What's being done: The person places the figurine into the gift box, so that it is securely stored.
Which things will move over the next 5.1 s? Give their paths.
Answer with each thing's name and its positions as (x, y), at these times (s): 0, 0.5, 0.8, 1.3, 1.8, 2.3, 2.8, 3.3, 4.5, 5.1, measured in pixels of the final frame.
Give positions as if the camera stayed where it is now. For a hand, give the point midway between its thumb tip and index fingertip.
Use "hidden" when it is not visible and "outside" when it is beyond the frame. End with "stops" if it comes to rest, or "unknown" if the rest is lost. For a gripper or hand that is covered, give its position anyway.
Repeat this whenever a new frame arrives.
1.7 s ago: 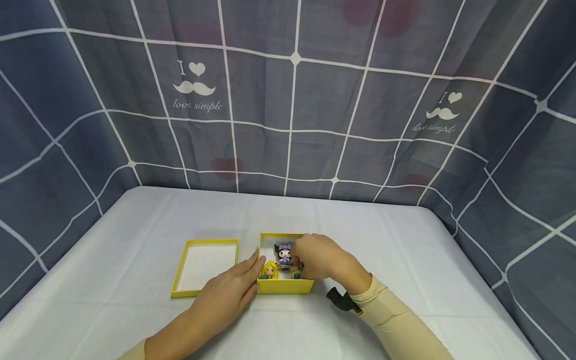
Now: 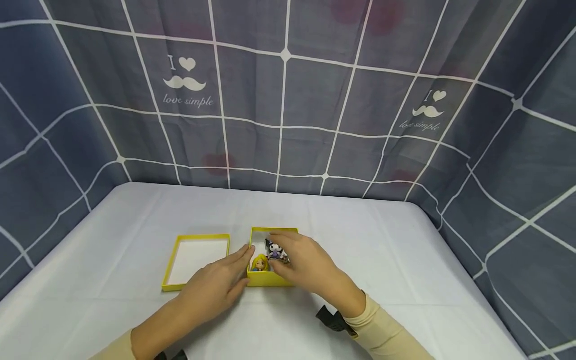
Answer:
yellow gift box lid with white interior: (197, 261) (197, 261) (197, 261) (199, 261) (198, 262) (197, 251) (229, 223) (260, 213) (273, 217) (275, 236)
left hand: (246, 266) (217, 244) (187, 243) (175, 257) (171, 268) (173, 258) (200, 225) (225, 208) (241, 219) (246, 259)
right hand: (266, 251) (237, 253) (219, 255) (207, 263) (210, 267) (214, 258) (250, 233) (280, 220) (300, 222) (299, 248)

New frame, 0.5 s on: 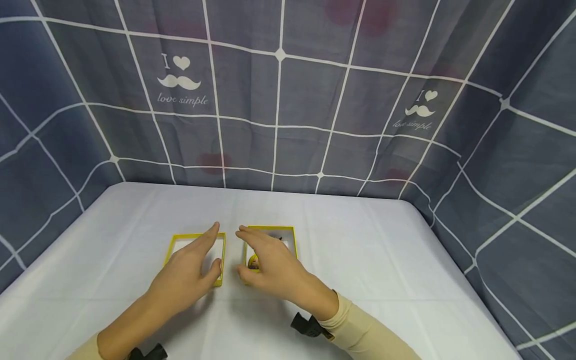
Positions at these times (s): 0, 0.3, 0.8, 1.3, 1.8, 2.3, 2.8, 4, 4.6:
yellow gift box lid with white interior: (195, 258) (195, 258) (195, 260) (194, 260) (193, 250) (225, 221) (256, 211) (269, 215) (271, 234)
left hand: (213, 243) (182, 242) (171, 256) (167, 268) (168, 257) (196, 223) (220, 207) (237, 217) (243, 257)
right hand: (233, 251) (215, 254) (203, 261) (206, 265) (210, 257) (246, 231) (276, 218) (295, 220) (295, 246)

